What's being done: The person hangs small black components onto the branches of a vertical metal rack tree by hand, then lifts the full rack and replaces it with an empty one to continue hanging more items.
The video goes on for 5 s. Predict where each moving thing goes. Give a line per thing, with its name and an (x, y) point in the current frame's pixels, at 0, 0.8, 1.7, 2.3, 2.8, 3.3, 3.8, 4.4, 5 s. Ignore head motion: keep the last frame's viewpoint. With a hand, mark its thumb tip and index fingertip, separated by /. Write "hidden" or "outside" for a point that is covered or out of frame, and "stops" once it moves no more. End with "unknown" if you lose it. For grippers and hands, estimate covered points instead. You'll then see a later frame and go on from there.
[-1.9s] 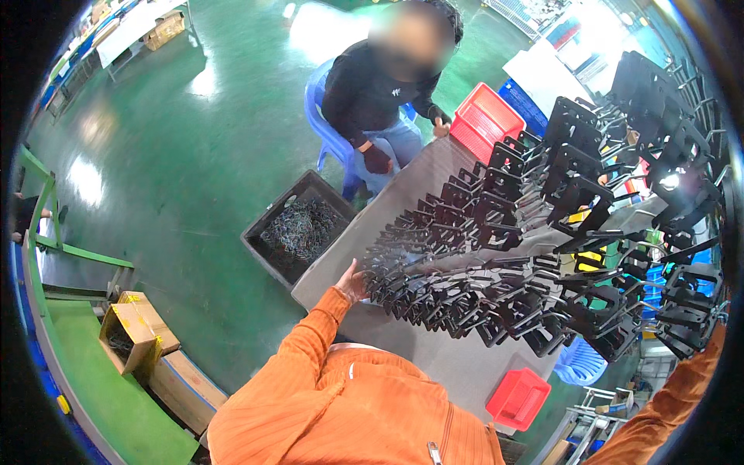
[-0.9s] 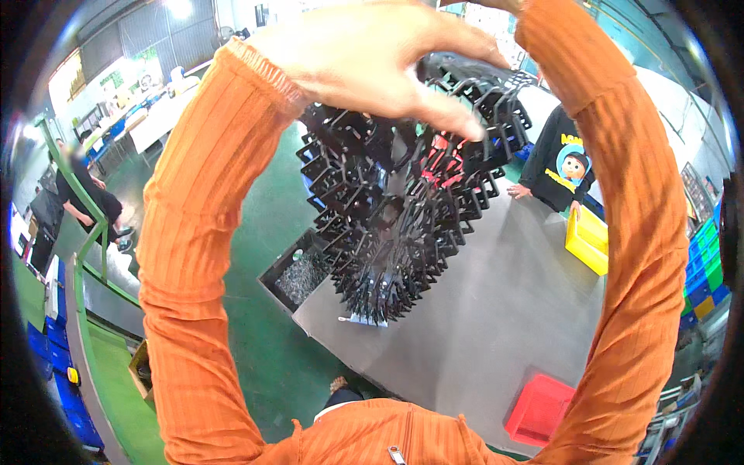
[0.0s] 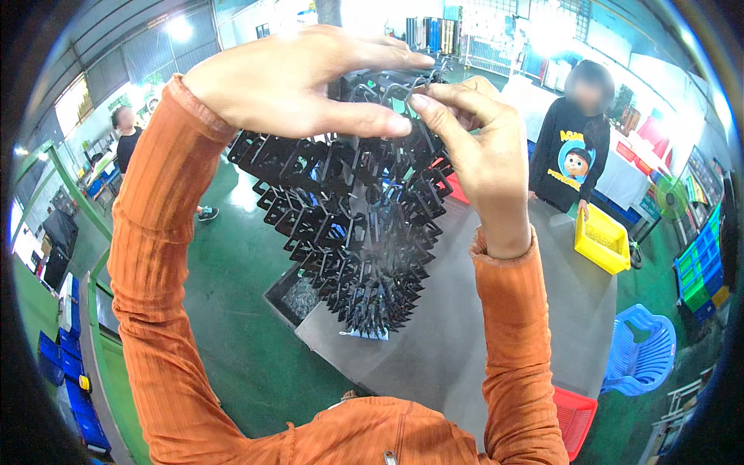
metal rack tree with black components: (358, 203) (387, 200) (404, 194) (389, 207) (388, 215) (397, 206) (387, 195) (386, 196) (395, 203)
string of black buckles: (430, 174) (478, 207) hidden hidden hidden hidden hidden hidden hidden
string of black buckles: hidden hidden hidden (451, 187) (468, 214) (527, 240) hidden hidden hidden
string of black buckles: hidden hidden hidden hidden hidden hidden hidden (474, 200) (521, 266)
left hand: (380, 126)/(419, 63) (423, 97)/(423, 62) (426, 108)/(453, 59) (425, 119)/(454, 74) (415, 115)/(441, 75) (367, 90)/(400, 44) (367, 98)/(432, 51) (352, 81)/(431, 54) (381, 95)/(448, 54)
right hand: (415, 105)/(421, 96) (536, 114)/(514, 112) (517, 148)/(517, 133) (447, 106)/(458, 106) (502, 116)/(477, 120) (576, 147)/(570, 147) (484, 117)/(485, 107) (513, 109)/(491, 106) (572, 168)/(580, 166)

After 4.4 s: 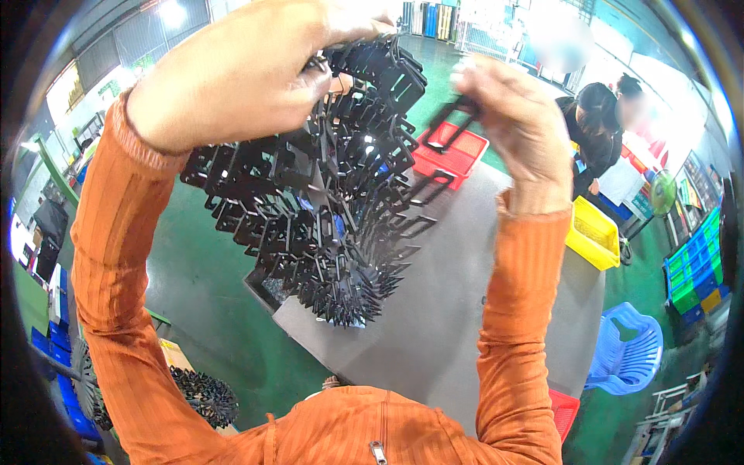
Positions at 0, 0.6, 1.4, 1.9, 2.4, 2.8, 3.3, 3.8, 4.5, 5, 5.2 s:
metal rack tree with black components: (325, 186) (327, 195) (337, 192) (334, 203) (330, 187) (340, 172) (325, 220) (314, 183) (325, 205) (318, 187) (319, 183)
string of black buckles: (430, 188) (504, 255) hidden hidden hidden hidden hidden hidden hidden hidden hidden
string of black buckles: hidden hidden (423, 178) (506, 263) hidden hidden hidden hidden hidden hidden hidden
string of black buckles: hidden hidden hidden hidden (413, 151) (431, 149) (484, 252) (491, 293) hidden hidden hidden
string of black buckles: hidden hidden hidden hidden hidden hidden hidden hidden (437, 196) (495, 283) (482, 299)
left hand: (286, 64)/(377, 26) (309, 76)/(391, 23) (336, 61)/(393, 43) (338, 61)/(412, 17) (349, 43)/(372, 31) (351, 33)/(397, 19) (338, 56)/(383, 29) (348, 26)/(375, 8) (354, 46)/(391, 44) (337, 69)/(380, 34) (342, 64)/(367, 47)
right hand: (479, 83)/(454, 81) (563, 155)/(572, 153) (457, 82)/(438, 82) (580, 175)/(580, 172) (408, 74)/(429, 54) (429, 51)/(423, 48) (562, 158)/(557, 150) (510, 120)/(517, 103) (505, 88)/(473, 75) (565, 185)/(571, 187) (517, 120)/(519, 111)

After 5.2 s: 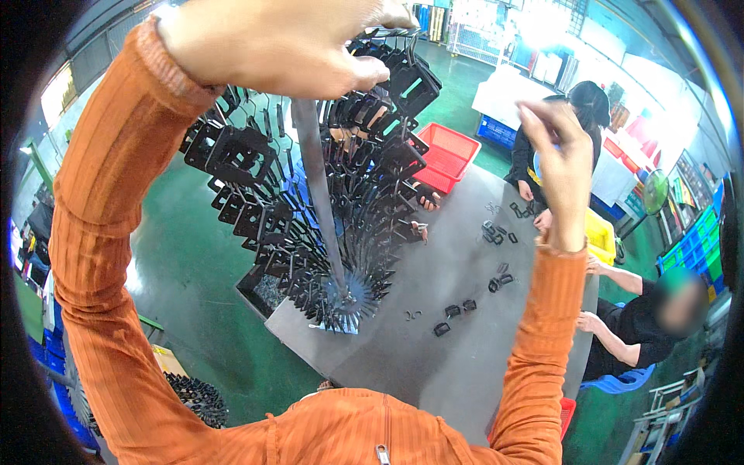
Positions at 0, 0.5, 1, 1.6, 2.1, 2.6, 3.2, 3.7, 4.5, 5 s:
metal rack tree with black components: (319, 192) (326, 203) (298, 201) (314, 221) (330, 217) (377, 214) (357, 209) (345, 217) (345, 210) (325, 207)
string of black buckles: hidden (476, 206) (498, 303) hidden hidden hidden hidden hidden hidden hidden
string of black buckles: hidden hidden hidden (405, 197) (429, 210) (495, 230) (514, 238) (509, 352) hidden hidden
string of black buckles: hidden hidden hidden hidden hidden hidden hidden hidden (499, 223) (501, 322)
left hand: (345, 61)/(372, 43) (332, 38)/(376, 30) (271, 43)/(345, 13) (357, 88)/(397, 63) (382, 44)/(424, 48) (456, 70)/(476, 61) (427, 38)/(472, 42) (405, 54)/(441, 24) (362, 25)/(399, 25) (364, 51)/(391, 19)
right hand: (522, 124)/(523, 115) (542, 79)/(516, 65) (580, 187)/(589, 189) (398, 83)/(410, 79) (479, 65)/(449, 72) (560, 89)/(532, 108) (589, 157)/(568, 151) (554, 148)/(558, 132) (547, 112)/(530, 102) (563, 180)/(578, 168)

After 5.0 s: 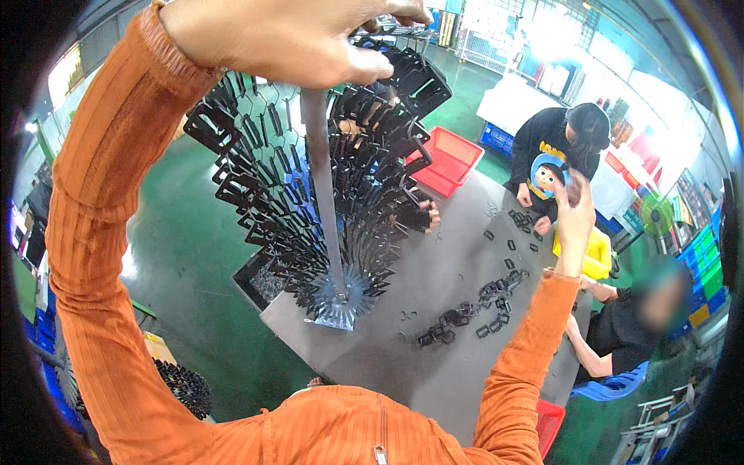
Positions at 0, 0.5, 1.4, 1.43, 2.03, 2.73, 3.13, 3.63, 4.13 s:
metal rack tree with black components: (323, 188) (332, 188) (333, 184) (333, 181) (338, 180) (318, 189) (324, 188) (323, 188) (313, 186)
string of black buckles: hidden (415, 160) (507, 270) (499, 286) hidden hidden hidden hidden hidden
string of black buckles: hidden hidden hidden hidden (433, 166) (469, 294) hidden hidden hidden
string of black buckles: hidden hidden hidden hidden hidden hidden (406, 166) (445, 202) (443, 288)
left hand: (365, 55)/(392, 28) (384, 46)/(401, 48) (373, 43)/(426, 25) (380, 46)/(435, 25) (367, 45)/(401, 44) (385, 68)/(410, 36) (351, 63)/(374, 63) (346, 64)/(395, 53) (364, 83)/(400, 46)
right hand: (553, 187)/(569, 176) (426, 67)/(435, 57) (568, 193)/(571, 187) (566, 200)/(572, 193) (439, 64)/(430, 67) (558, 191)/(564, 190) (400, 73)/(412, 70) (543, 125)/(520, 117) (546, 172)/(553, 163)

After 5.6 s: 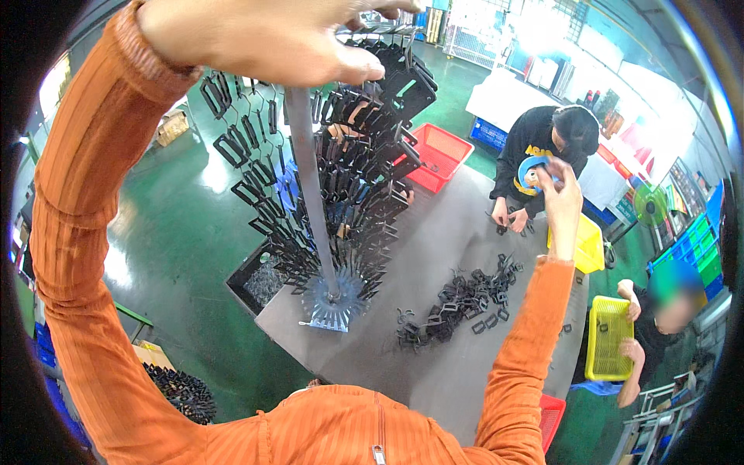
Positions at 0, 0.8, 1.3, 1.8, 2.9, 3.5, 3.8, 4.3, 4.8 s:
metal rack tree with black components: (312, 188) (326, 196) (321, 205) (315, 216) (292, 197) (299, 198) (308, 199) (312, 204) (299, 209)
string of black buckles: hidden (434, 184) (461, 242) (478, 296) hidden hidden hidden hidden hidden
string of black buckles: hidden hidden hidden hidden (440, 199) (452, 327) hidden hidden hidden
string of black buckles: hidden hidden hidden hidden hidden hidden (398, 163) (428, 211) (458, 329)
left hand: (361, 48)/(378, 7) (352, 31)/(394, 32) unknown
right hand: (538, 169)/(551, 160) (428, 50)/(413, 40) (491, 88)/(472, 87) (539, 159)/(549, 147) (497, 83)/(476, 74) (514, 138)/(522, 115) (404, 71)/(411, 57) (464, 81)/(443, 71) (575, 183)/(583, 177)

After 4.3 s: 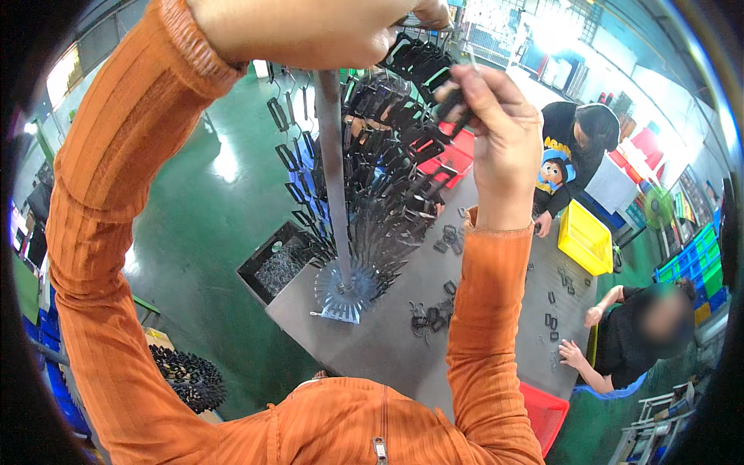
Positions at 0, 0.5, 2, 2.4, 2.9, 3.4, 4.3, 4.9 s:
metal rack tree with black components: (334, 177) (325, 175) (335, 187) (344, 179) (347, 196) (359, 214) (308, 194) (313, 187)
string of black buckles: (435, 180) (460, 285) hidden hidden hidden hidden hidden hidden
string of black buckles: hidden hidden hidden hidden (457, 191) (479, 311) hidden hidden
left hand: (370, 32)/(415, 32) (372, 47)/(435, 25) (387, 41)/(418, 9) (397, 29)/(427, 29) (375, 23)/(419, 29) (404, 85)/(451, 40) (317, 48)/(369, 34) (352, 47)/(364, 44)
right hand: (467, 78)/(450, 70) (576, 183)/(584, 177) (576, 201)/(585, 197) (488, 108)/(497, 92) (506, 78)/(487, 69) (560, 171)/(566, 163) (542, 121)/(535, 112) (424, 88)/(438, 67)

